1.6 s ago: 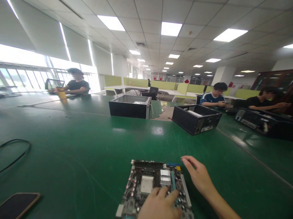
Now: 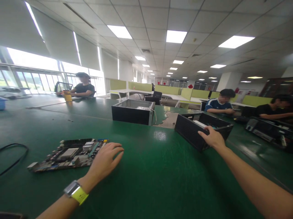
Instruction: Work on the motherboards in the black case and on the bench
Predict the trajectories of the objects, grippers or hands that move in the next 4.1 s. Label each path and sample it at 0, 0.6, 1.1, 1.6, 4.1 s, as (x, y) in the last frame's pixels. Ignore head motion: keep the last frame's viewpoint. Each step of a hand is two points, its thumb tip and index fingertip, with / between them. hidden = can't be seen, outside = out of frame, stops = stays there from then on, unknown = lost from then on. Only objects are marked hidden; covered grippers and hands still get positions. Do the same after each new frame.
black computer case with teal fan: (202, 130) (211, 164) outside outside (207, 197)
left hand: (124, 153)/(124, 152) (231, 172)/(219, 169) outside (168, 206)/(167, 199) unknown
right hand: (199, 131)/(204, 130) (232, 199)/(238, 215) (199, 190)/(190, 179) (194, 195)/(188, 188) outside/(215, 206)

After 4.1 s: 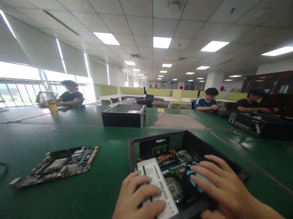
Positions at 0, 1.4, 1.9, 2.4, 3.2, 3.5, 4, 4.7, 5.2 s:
bare motherboard: (62, 164) (67, 161) (129, 174) (161, 215) (165, 217) stops
black computer case with teal fan: (179, 178) (182, 121) (184, 123) stops
right hand: (202, 213)/(190, 186) (178, 133)/(181, 132) (159, 166)/(158, 161) (173, 201)/(171, 187) (177, 196)/(174, 198) (178, 195)/(174, 197) (180, 198)/(175, 199) (181, 198)/(175, 199) (181, 198)/(176, 201)

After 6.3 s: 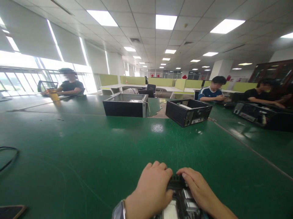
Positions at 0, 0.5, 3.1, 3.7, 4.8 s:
bare motherboard: (176, 202) (174, 203) (66, 146) (59, 152) (59, 152)
black computer case with teal fan: (188, 112) (188, 112) (186, 110) (183, 114) (167, 172)
left hand: (170, 188)/(169, 180) (150, 179)/(153, 181) (73, 158)/(80, 157) (143, 140)/(146, 140) (158, 184)/(149, 181)
right hand: (183, 173)/(177, 176) (183, 179)/(178, 181) (181, 113)/(183, 108) (184, 119)/(187, 118) (177, 160)/(176, 155)

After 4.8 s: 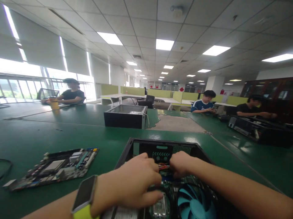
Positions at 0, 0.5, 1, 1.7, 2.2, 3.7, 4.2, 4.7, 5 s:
bare motherboard: (60, 166) (60, 166) (60, 166) (60, 166) (60, 166) (66, 164) (137, 186) (169, 207) (169, 209)
black computer case with teal fan: (167, 190) (167, 190) (167, 190) (166, 190) (173, 185) (183, 126) stops
right hand: (176, 178)/(175, 172) (179, 177)/(175, 172) (178, 178)/(175, 170) outside/(171, 217) (217, 215)/(204, 188) (174, 139)/(174, 138) (168, 168)/(166, 166) (172, 192)/(168, 187) (175, 191)/(172, 190)

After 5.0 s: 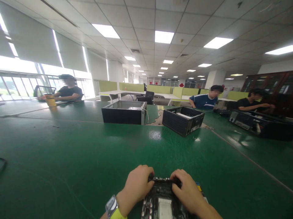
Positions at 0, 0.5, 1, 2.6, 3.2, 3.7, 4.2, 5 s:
bare motherboard: (170, 204) (170, 205) (170, 204) hidden (88, 160) (73, 155) (71, 158) (71, 158)
black computer case with teal fan: (183, 120) (183, 120) (183, 120) (183, 120) (182, 120) (182, 120) (183, 123) (189, 169)
right hand: (176, 185)/(173, 184) (177, 184)/(174, 185) (177, 184)/(173, 185) (182, 160)/(178, 163) (185, 125)/(187, 119) (183, 123)/(183, 119) (187, 125)/(190, 127) (196, 157)/(193, 156)

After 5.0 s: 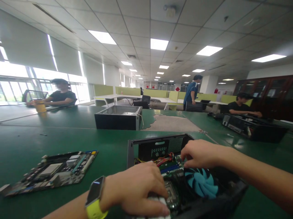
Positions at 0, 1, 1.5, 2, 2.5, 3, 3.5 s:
black computer case with teal fan: (179, 179) (156, 200) stops
left hand: (167, 212)/(167, 210) (148, 201)/(148, 191) (147, 194)/(147, 191) stops
right hand: (187, 166)/(185, 164) (170, 183)/(165, 177) (171, 185)/(165, 178) (170, 185)/(165, 177) (169, 185)/(164, 178) (165, 182)/(163, 176) (165, 184)/(164, 177)

